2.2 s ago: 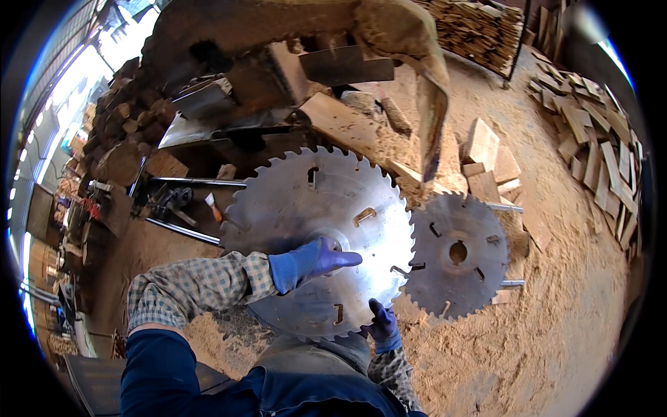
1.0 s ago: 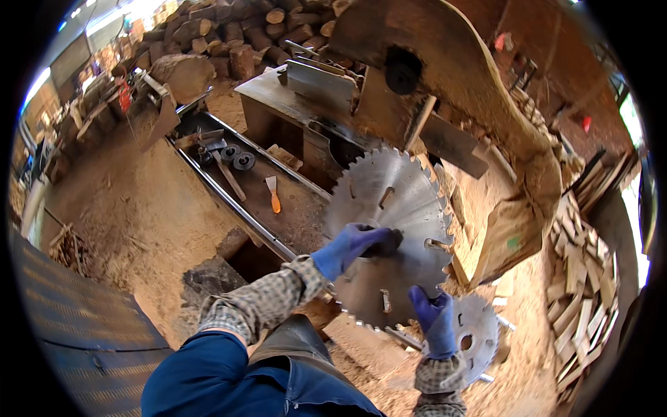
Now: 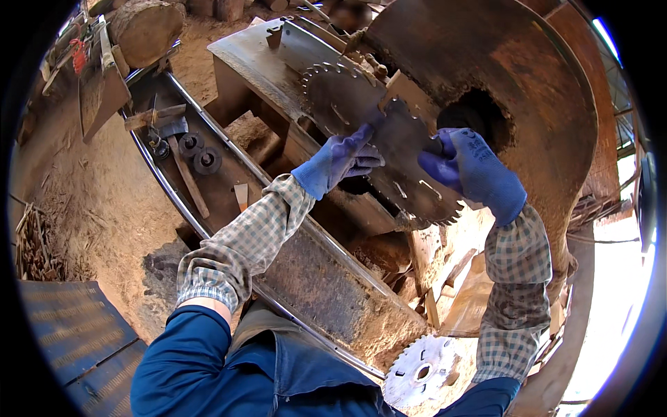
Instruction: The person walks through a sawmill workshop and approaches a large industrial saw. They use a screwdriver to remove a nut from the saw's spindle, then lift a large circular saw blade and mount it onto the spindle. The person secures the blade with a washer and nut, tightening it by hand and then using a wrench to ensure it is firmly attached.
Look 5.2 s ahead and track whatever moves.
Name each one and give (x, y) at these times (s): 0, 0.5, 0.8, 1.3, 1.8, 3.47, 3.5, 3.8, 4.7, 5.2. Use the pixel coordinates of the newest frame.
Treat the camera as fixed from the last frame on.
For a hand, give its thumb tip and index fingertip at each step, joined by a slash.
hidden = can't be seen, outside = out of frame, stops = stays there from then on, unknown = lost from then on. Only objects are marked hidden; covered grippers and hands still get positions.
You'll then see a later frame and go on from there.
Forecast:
circular saw blade: (380, 148) (370, 134) (366, 135) (357, 143) (353, 150) (345, 150) (344, 151) (342, 148) (348, 152) (341, 160)
left hand: (365, 126)/(376, 148) (360, 128)/(367, 146) (357, 131)/(361, 147) (348, 144)/(351, 152) (342, 150)/(347, 158) (356, 183)/(334, 170) (354, 185)/(333, 171) (359, 183)/(335, 173) (359, 181)/(341, 171) (329, 169)/(332, 169)
right hand: (427, 159)/(430, 157) (409, 148)/(416, 149) (402, 146)/(410, 148) (386, 153)/(392, 151) (376, 158)/(384, 156) (363, 154)/(369, 151) (361, 152)/(368, 149) (368, 158)/(373, 156) (365, 154)/(369, 150) (396, 241)/(412, 227)

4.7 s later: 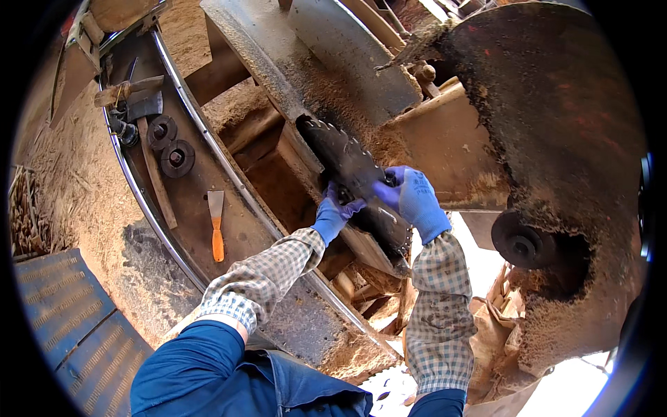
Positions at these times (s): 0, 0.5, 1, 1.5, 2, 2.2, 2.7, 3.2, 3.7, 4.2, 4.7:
circular saw blade: (352, 179) (342, 170) (359, 188) stops
circular saw blade: (390, 392) (390, 392) (390, 392) (390, 397) (383, 389) (387, 394) (380, 416) (377, 337) (401, 259) (432, 243) (476, 236)
left hand: (360, 199)/(342, 177) (326, 173)/(331, 171) (345, 272)/(350, 265) (382, 384)/(394, 374) (416, 357)/(416, 346) (423, 368)/(420, 361) (405, 398)/(406, 390) (328, 276)/(330, 271) (338, 172)/(339, 168) (358, 140)/(363, 138) (388, 91)/(401, 90)
right hand: (376, 186)/(382, 177) (388, 304)/(411, 288) (317, 399)/(314, 397) (339, 406)/(333, 402) (336, 398)/(333, 396) (337, 396)/(334, 395) (335, 416)/(338, 409) (379, 360)/(375, 355) (405, 308)/(403, 305) (433, 308)/(433, 298) (476, 297)/(479, 291)

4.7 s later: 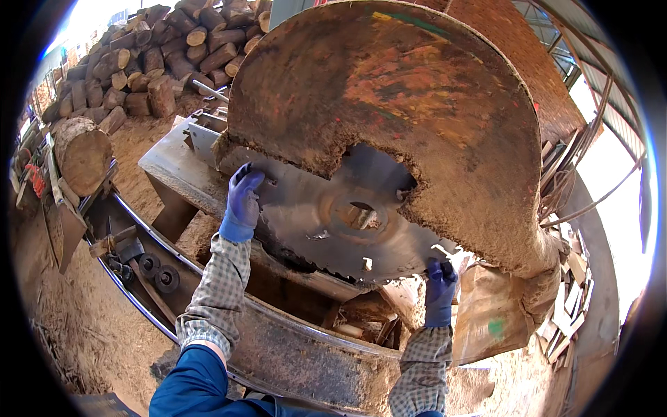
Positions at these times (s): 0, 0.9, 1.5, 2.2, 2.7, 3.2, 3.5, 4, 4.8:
circular saw blade: (356, 217) (357, 198) (363, 197) (363, 198) (358, 194) stops
left hand: (251, 174)/(258, 168) (247, 155)/(247, 144) (247, 156)/(250, 143) (252, 157)/(253, 146) (239, 175)/(246, 165) (261, 392)/(262, 391) (227, 392)/(219, 379) (164, 322)/(149, 300) (138, 313)/(126, 301)
right hand: (431, 264)/(432, 258) (442, 249)/(445, 257) (450, 251)/(454, 263) (448, 255)/(452, 260) (423, 280)/(427, 270) (304, 395)/(306, 385) (289, 388)/(292, 379) (235, 372)/(237, 363) (218, 339)/(228, 328)

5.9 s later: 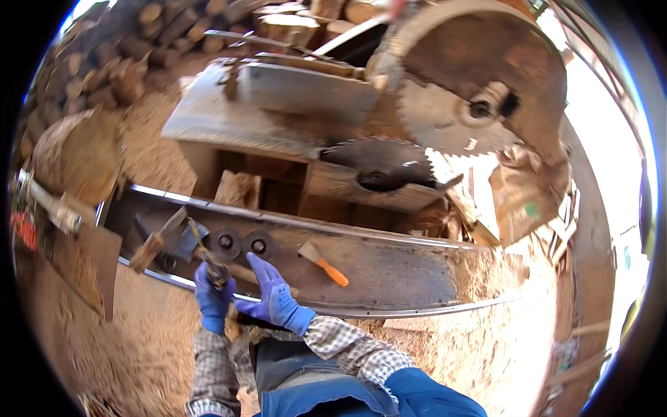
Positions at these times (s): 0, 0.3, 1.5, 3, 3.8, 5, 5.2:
small oil can with thin spout: (215, 273) (444, 207) (439, 190) (198, 265) (190, 266) stops
round metal flange washer with nut: (226, 244) (226, 244) (226, 244) (234, 242) (250, 242) (477, 134) (477, 126)
left hand: (236, 277)/(220, 262) (413, 232)/(413, 199) (418, 217)/(412, 183) (218, 268)/(190, 259) (226, 226)/(257, 214) (457, 114)/(473, 127) (456, 112)/(475, 121)
right hand: (242, 300)/(259, 253) (427, 210)/(455, 183) (428, 206)/(458, 162) (238, 244)/(239, 233) (260, 241)/(255, 220) (476, 146)/(490, 140) (476, 137)/(491, 132)

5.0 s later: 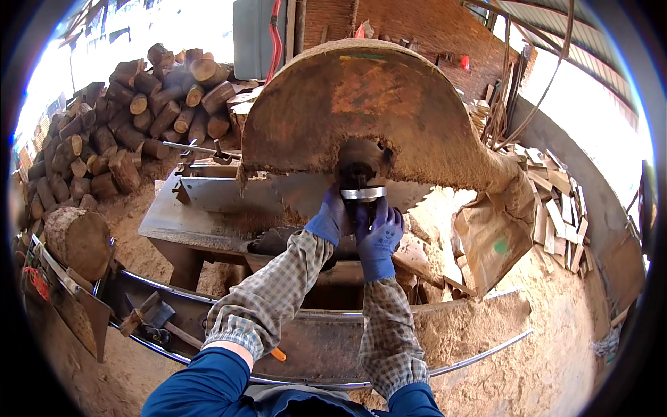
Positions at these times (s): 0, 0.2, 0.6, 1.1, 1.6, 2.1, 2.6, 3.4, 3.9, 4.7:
round metal flange washer with nut: (363, 195) (355, 186) (352, 178) (347, 168) (341, 164) (334, 167) (335, 170) (330, 164) (339, 173) (345, 175)
left hand: (344, 180)/(371, 186) (341, 179)/(366, 179) (335, 175)/(373, 183) (336, 174)/(372, 181) (338, 171)/(371, 180) (341, 168)/(366, 177) (344, 168)/(369, 174) (346, 174)/(372, 185) (272, 303)/(286, 309) (227, 350)/(238, 353)
right hand: (363, 210)/(383, 195) (358, 200)/(379, 186) (358, 199)/(380, 184) (358, 199)/(376, 179) (356, 199)/(372, 179) (365, 188)/(379, 183) (363, 198)/(384, 190) (364, 186)/(376, 183) (358, 186)/(382, 176) (371, 179)/(381, 188)

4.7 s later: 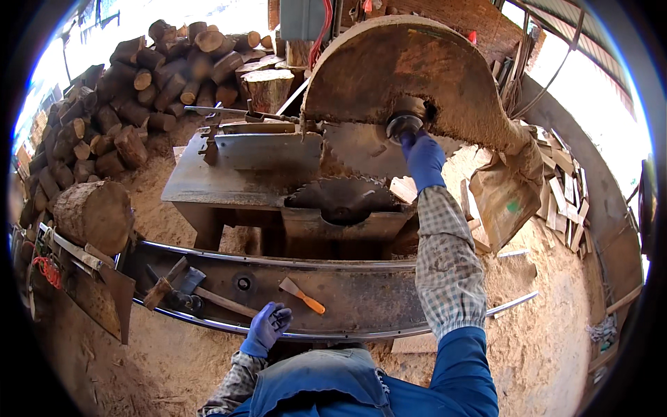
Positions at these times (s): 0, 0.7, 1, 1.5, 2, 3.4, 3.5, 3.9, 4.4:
round metal flange washer with nut: (403, 126) (400, 128) (420, 125) (406, 129) stops
left hand: (273, 303)/(283, 306) (264, 309)/(274, 312) (271, 309)/(280, 311) (251, 315)/(261, 317) (252, 319)/(262, 320) (237, 329)/(249, 329) (237, 329)/(248, 329) (231, 334)/(242, 335) (227, 336)/(236, 337)
right hand: (414, 135)/(420, 143) (397, 137)/(405, 149) (433, 130)/(417, 143) (407, 136)/(418, 143) (399, 136)/(413, 142) stops

